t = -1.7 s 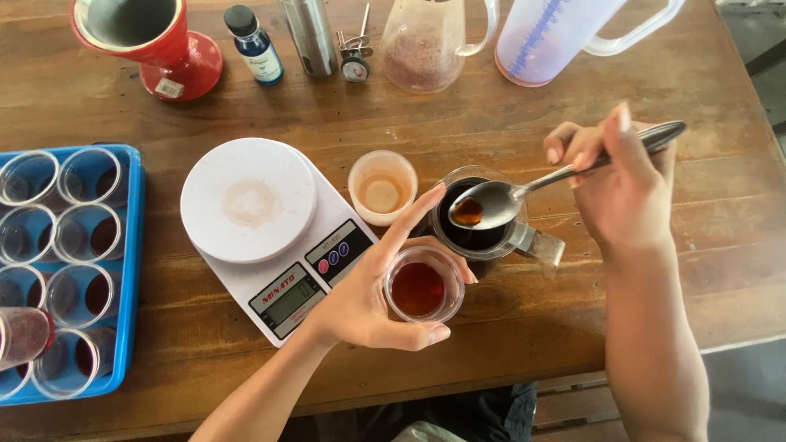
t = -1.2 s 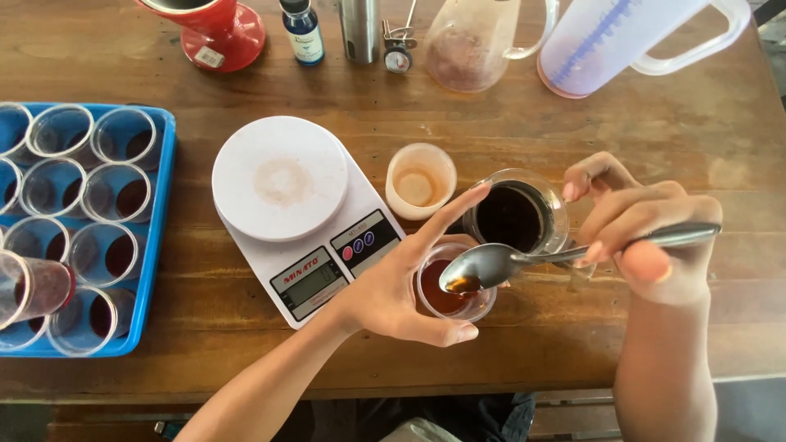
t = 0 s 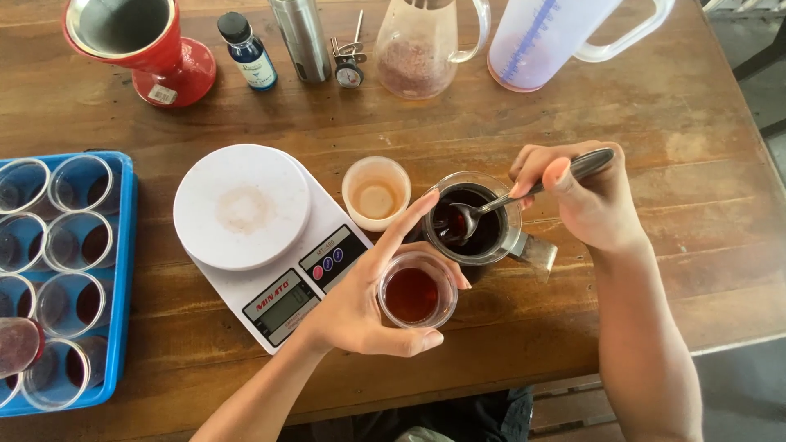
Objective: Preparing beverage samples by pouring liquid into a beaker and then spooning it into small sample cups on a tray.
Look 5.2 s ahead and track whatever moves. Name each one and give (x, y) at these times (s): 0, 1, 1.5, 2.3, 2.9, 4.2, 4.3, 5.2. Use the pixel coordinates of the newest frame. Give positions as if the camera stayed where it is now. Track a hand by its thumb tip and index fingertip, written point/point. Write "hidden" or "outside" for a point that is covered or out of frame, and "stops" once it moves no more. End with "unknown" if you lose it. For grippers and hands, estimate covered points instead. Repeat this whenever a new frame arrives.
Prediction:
metal spoon: (516, 195) (524, 222) (500, 250) (556, 192) (529, 187) (526, 190) (525, 186) (495, 249)
small clear plastic sample cup: (416, 291) (412, 292) (412, 291) (419, 292) (431, 278) (416, 247) (415, 249) (412, 278)
left hand: (439, 340)/(438, 192) (433, 339)/(433, 193) (432, 335)/(437, 194) (446, 341)/(436, 190) (463, 329)/(437, 186) (422, 276)/(440, 195) (426, 288)/(437, 190) (439, 319)/(434, 188)
right hand: (555, 170)/(522, 198) (636, 186)/(556, 218) (583, 249)/(531, 257) (664, 133)/(592, 184) (596, 134)/(542, 186) (590, 116)/(546, 179) (598, 115)/(546, 172) (659, 250)/(564, 264)

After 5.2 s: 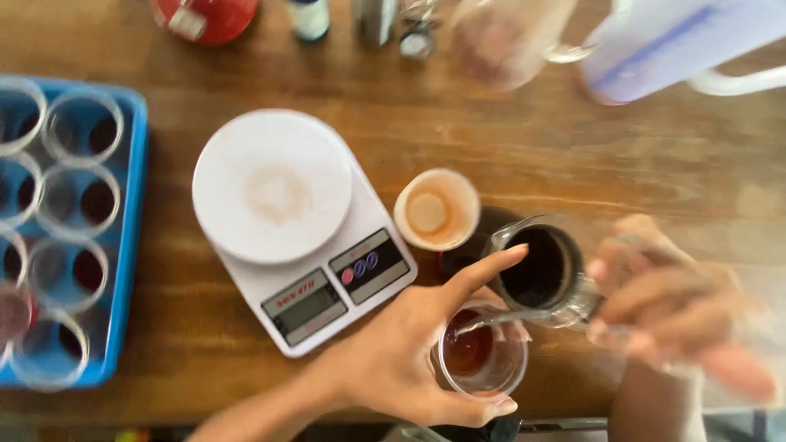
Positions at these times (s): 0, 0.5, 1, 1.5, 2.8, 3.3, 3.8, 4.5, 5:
metal spoon: (559, 311) (612, 259) (612, 260) (605, 254) (591, 318) (630, 263) (632, 248) (646, 265) (623, 248)
small clear plastic sample cup: (479, 351) (480, 349) (498, 365) (495, 358) (477, 345) (485, 358) (484, 364) stops
left hand: (504, 407)/(523, 248) (510, 411)/(526, 245) (521, 423)/(545, 263) (514, 414)/(546, 263) (505, 401)/(516, 242) (513, 407)/(535, 271) (510, 410)/(536, 277) (498, 414)/(530, 269) (500, 420)/(534, 276)
right hand: (775, 386)/(640, 354) (768, 268)/(639, 261) (733, 257)/(616, 256) (729, 244)/(612, 251) (717, 402)/(649, 343) (772, 265)/(646, 253) outside/(656, 242) outside/(684, 260) (782, 240)/(658, 243)

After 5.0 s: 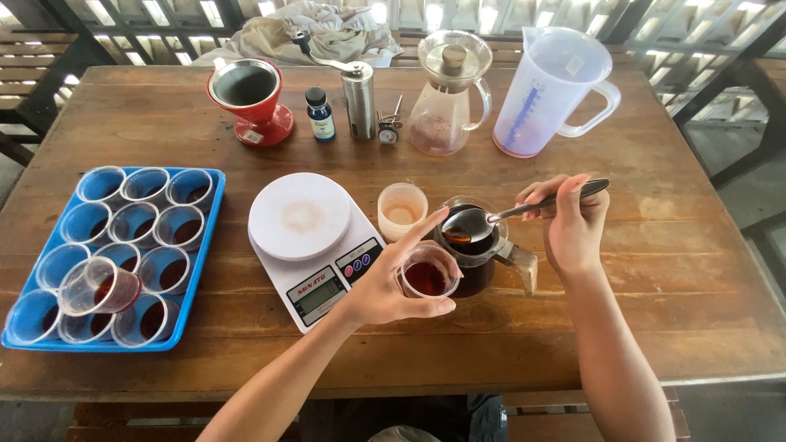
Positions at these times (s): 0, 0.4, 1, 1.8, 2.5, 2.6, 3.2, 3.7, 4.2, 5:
metal spoon: (517, 210) (518, 218) (492, 248) (492, 245) (538, 207) (535, 206) (527, 205) (509, 214) (526, 207) (532, 203)
right hand: (586, 178)/(538, 205) (601, 190)/(542, 214) (539, 233)/(505, 246) (544, 218)/(506, 235) (608, 167)/(564, 193) (603, 167)/(561, 195) (576, 166)/(552, 197) (545, 174)/(520, 206) (587, 171)/(550, 199) (595, 170)/(559, 195)

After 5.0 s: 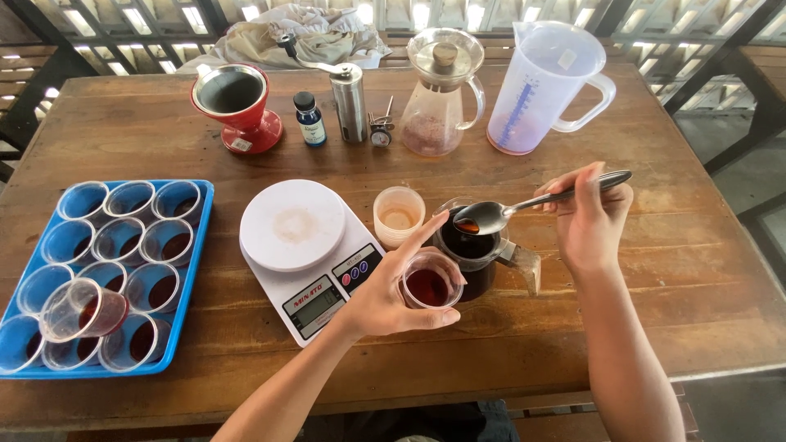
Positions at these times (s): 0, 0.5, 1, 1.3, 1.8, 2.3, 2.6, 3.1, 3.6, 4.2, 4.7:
metal spoon: (532, 201) (505, 232) (495, 233) (526, 219) (510, 212) (522, 211) (527, 204) (534, 208) (510, 233) (495, 249) (490, 262)
right hand: (596, 166)/(560, 192) (574, 218)/(528, 226) (551, 221)/(516, 226) (605, 183)/(551, 206) (547, 169)/(520, 205) (573, 170)/(541, 203) (587, 159)/(547, 194) (603, 165)/(563, 204) (580, 200)/(529, 226) (544, 246)/(516, 244) (541, 264)/(513, 262)

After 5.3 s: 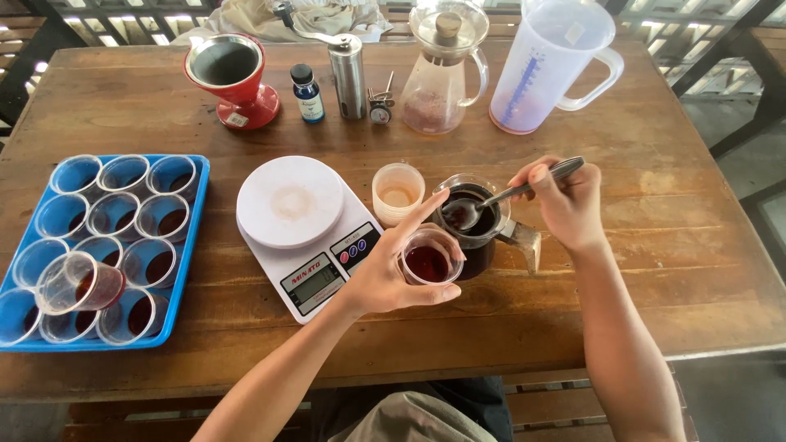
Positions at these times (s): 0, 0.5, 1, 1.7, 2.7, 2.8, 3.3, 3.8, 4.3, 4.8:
metal spoon: (504, 194) (516, 182) (523, 192) (492, 229) (511, 189) (514, 188) (512, 186) (510, 187) (525, 187) (504, 220)
right hand: (527, 163)/(514, 188) (569, 143)/(535, 170) (598, 151)/(549, 180) (545, 225)/(507, 223) (563, 145)/(531, 180) (569, 139)/(535, 174) (575, 137)/(533, 168) (578, 139)/(533, 170) (604, 141)/(560, 171) (577, 200)/(535, 213)

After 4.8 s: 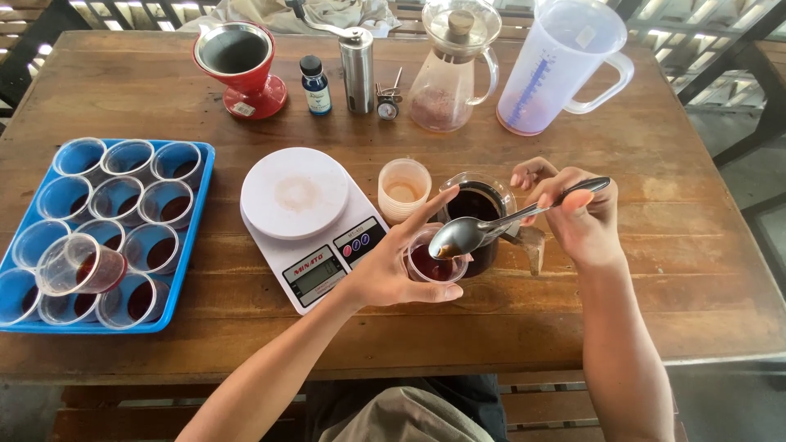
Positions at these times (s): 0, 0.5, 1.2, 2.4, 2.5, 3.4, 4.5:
metal spoon: (511, 219) (501, 234) (507, 198) (521, 182) (523, 184) (519, 226) (516, 194)
right hand: (586, 201)/(542, 213) (564, 225)/(523, 232) (535, 158)/(510, 190) (582, 136)/(546, 166) (592, 137)/(554, 166) (590, 223)/(552, 223) (563, 149)/(532, 182)

